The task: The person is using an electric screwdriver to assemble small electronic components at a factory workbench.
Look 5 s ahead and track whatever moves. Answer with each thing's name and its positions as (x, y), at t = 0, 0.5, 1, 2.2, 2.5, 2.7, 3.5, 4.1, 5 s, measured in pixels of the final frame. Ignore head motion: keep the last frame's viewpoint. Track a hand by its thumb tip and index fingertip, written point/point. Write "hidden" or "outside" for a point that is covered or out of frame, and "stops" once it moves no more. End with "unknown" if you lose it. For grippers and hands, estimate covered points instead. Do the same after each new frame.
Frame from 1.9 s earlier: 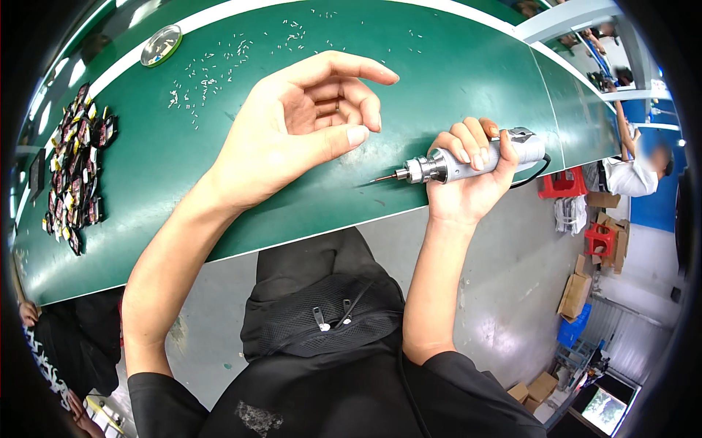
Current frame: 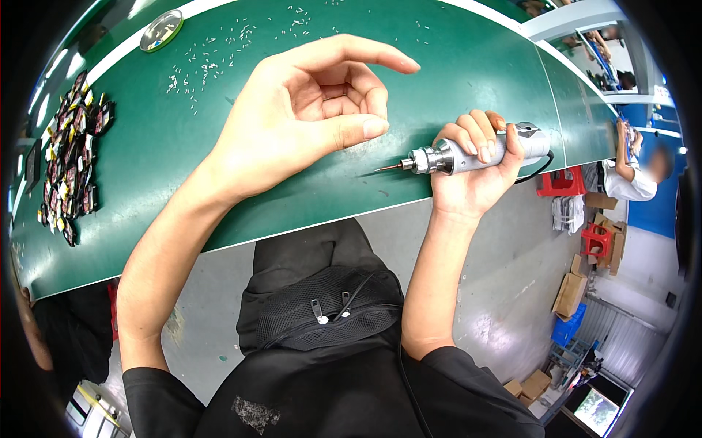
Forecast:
silver-grey electric screwdriver: hidden hidden (481, 153) (482, 151) (482, 153) (483, 154) (484, 152) (461, 224) (455, 217)
small black and red electronic component: hidden hidden hidden outside outside outside outside (442, 165) (448, 144)
left hand: (387, 125)/(397, 89) (373, 82)/(395, 95) (347, 59)/(342, 98) (385, 109)/(395, 128) (365, 132)/(397, 102) (366, 46)/(399, 24) outside (375, 185)/(404, 155) (391, 197)/(404, 159)

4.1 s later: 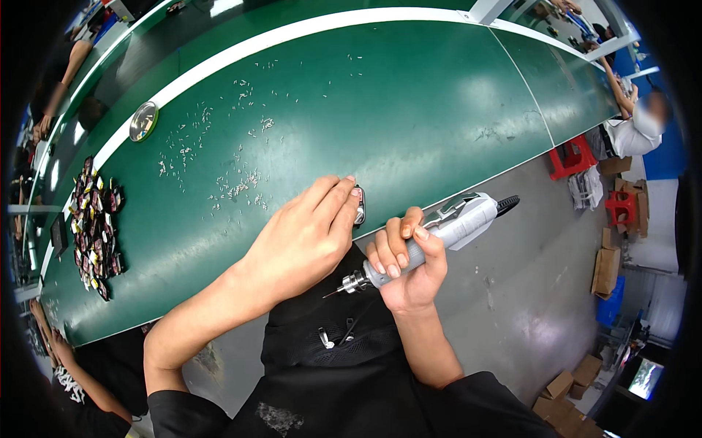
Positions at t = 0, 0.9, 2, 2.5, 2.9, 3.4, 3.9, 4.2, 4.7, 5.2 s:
silver-grey electric screwdriver: (422, 244) (413, 239) (441, 168) (432, 148) (441, 148) (435, 149) (441, 137) (467, 161) (436, 180) (442, 179)
small black and red electronic component: (358, 205) (351, 187) (322, 193) (327, 197) (325, 198) (331, 202) (337, 205) hidden hidden hidden
left hand: (338, 224)/(355, 192) (352, 232)/(354, 197) (331, 236)/(351, 205) stops
right hand: (423, 225)/(411, 235) (400, 233)/(380, 221) (488, 131)/(446, 122) (461, 108)/(419, 112) (469, 108)/(428, 111) (462, 109)/(426, 117) (415, 127)/(411, 145) (478, 162)/(461, 152) (445, 157)/(434, 159) (443, 154)/(430, 158)

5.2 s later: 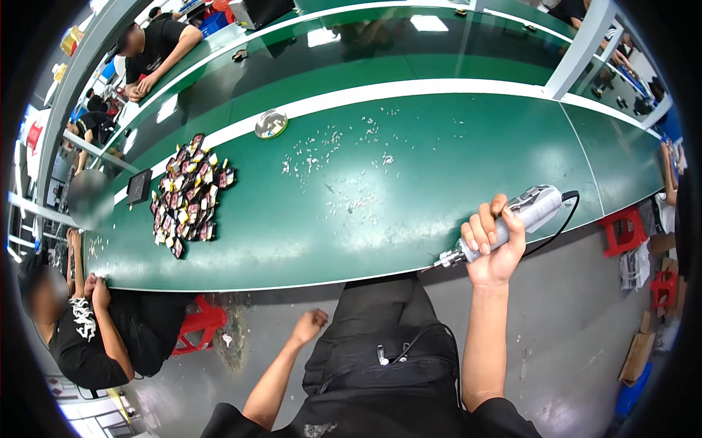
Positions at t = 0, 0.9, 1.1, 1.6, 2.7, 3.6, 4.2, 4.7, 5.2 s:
silver-grey electric screwdriver: (505, 227) (504, 219) (501, 211) (505, 215) (513, 224) (500, 244) (511, 249) (506, 237) (504, 218)
left hand: (321, 315)/(325, 315) (364, 299)/(365, 296) (332, 287)/(333, 282) (457, 112)/(462, 104) (393, 254)/(393, 257) (408, 266)/(412, 268) (422, 283)/(414, 278) (410, 257)/(419, 256) (306, 144)/(314, 134)
right hand: (508, 208)/(498, 210) (512, 210)/(502, 212) (508, 194)/(499, 195) (504, 200)/(498, 202) (523, 206)/(516, 206) (526, 223)/(517, 222) (523, 229)/(514, 231) (527, 213)/(516, 209) (519, 201)/(512, 200)

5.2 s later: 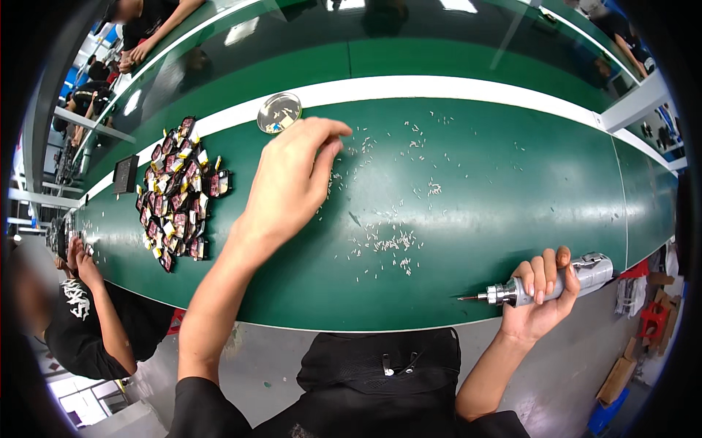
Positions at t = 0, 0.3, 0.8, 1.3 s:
left hand: (334, 146)/(347, 134) (333, 98)/(344, 87) (333, 100)/(342, 94) (387, 93)/(411, 86)

